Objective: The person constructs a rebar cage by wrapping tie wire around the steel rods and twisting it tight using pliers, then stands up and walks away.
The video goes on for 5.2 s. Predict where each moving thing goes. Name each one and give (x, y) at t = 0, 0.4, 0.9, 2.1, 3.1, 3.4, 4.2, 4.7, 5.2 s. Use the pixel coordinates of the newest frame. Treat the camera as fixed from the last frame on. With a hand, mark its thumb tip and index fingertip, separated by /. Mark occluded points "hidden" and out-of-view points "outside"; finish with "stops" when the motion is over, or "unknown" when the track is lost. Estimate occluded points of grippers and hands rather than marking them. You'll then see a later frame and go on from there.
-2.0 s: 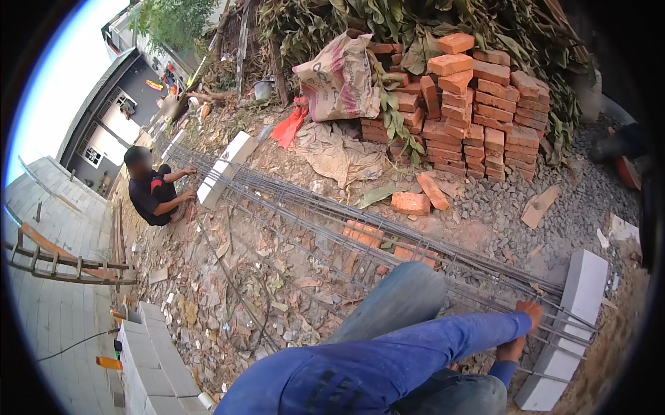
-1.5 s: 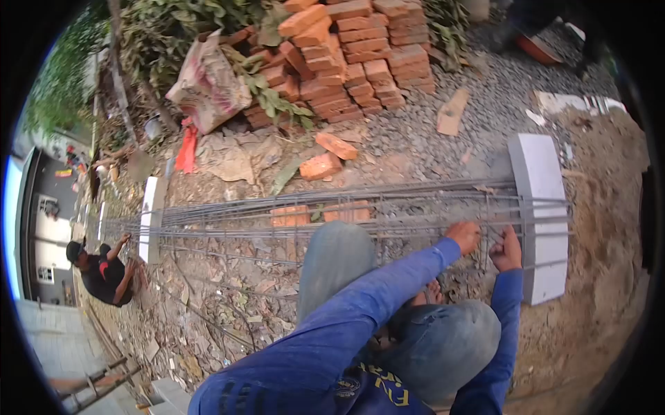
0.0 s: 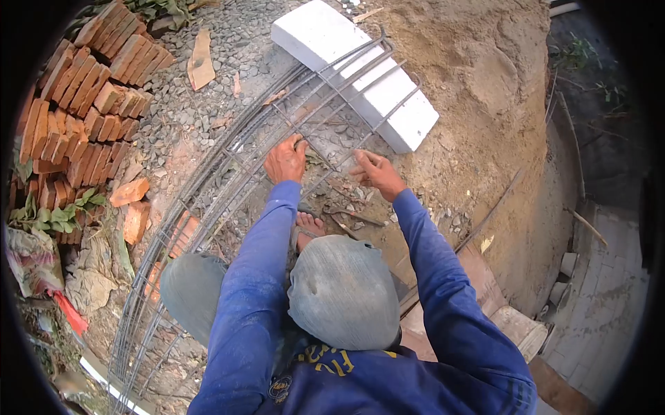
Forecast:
metal pliers: (347, 219) (347, 219) (353, 219) (308, 135) (308, 142) (299, 148) (302, 126) (287, 124) (295, 119)
left hand: (304, 142)/(298, 137) (305, 141)/(299, 136) (304, 143)/(299, 139) (300, 142)/(299, 141) (297, 144)/(299, 140) (297, 145)/(299, 139) (299, 143)/(302, 136) (161, 201)/(163, 196) outside
right hand: (360, 156)/(354, 157) (355, 240)/(363, 213) (360, 232)/(359, 225) (361, 125)/(329, 113) (337, 141)/(349, 128) (334, 157)/(340, 140) (347, 127)/(351, 110) (336, 147)/(351, 141) (332, 141)/(355, 139)

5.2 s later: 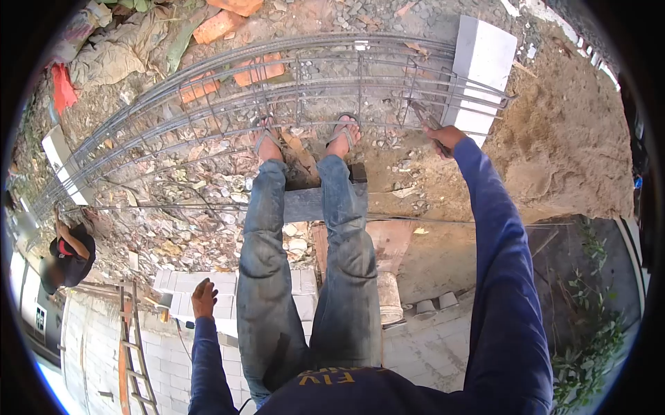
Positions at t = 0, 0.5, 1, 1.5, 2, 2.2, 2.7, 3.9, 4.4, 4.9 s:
metal pliers: (428, 122) (432, 113) (426, 125) (417, 152) (393, 231) (398, 244) (270, 174) (111, 266) (203, 299) (227, 329)
left hand: (209, 283)/(208, 279) (246, 298)/(243, 294) (244, 297)/(241, 291) (239, 289)/(234, 282) (262, 373)/(263, 341) (252, 385)/(253, 364) (226, 348)/(222, 340) (252, 338)/(257, 330) (236, 331)/(239, 327) (225, 327)/(232, 324)
right hand: (424, 132)/(433, 143) (444, 125)/(451, 116) (416, 144)/(431, 134) (414, 177)/(412, 179) (336, 395)/(324, 362) outside/(330, 365) (249, 286)/(243, 240) (111, 311)/(103, 295) (192, 332)/(191, 327) (162, 327)/(154, 314)

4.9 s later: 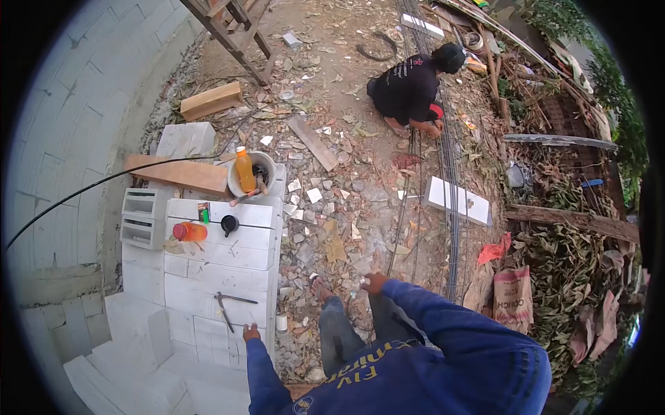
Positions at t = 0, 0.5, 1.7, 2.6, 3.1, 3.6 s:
left hand: (254, 321)/(246, 321) (321, 283)/(317, 290) (316, 50)/(306, 55) (314, 7)/(310, 12) outside outside
right hand: (359, 286)/(367, 275) (428, 295)/(422, 305) (427, 126)/(424, 124) (410, 11)/(411, 16) (384, 8)/(384, 10) outside

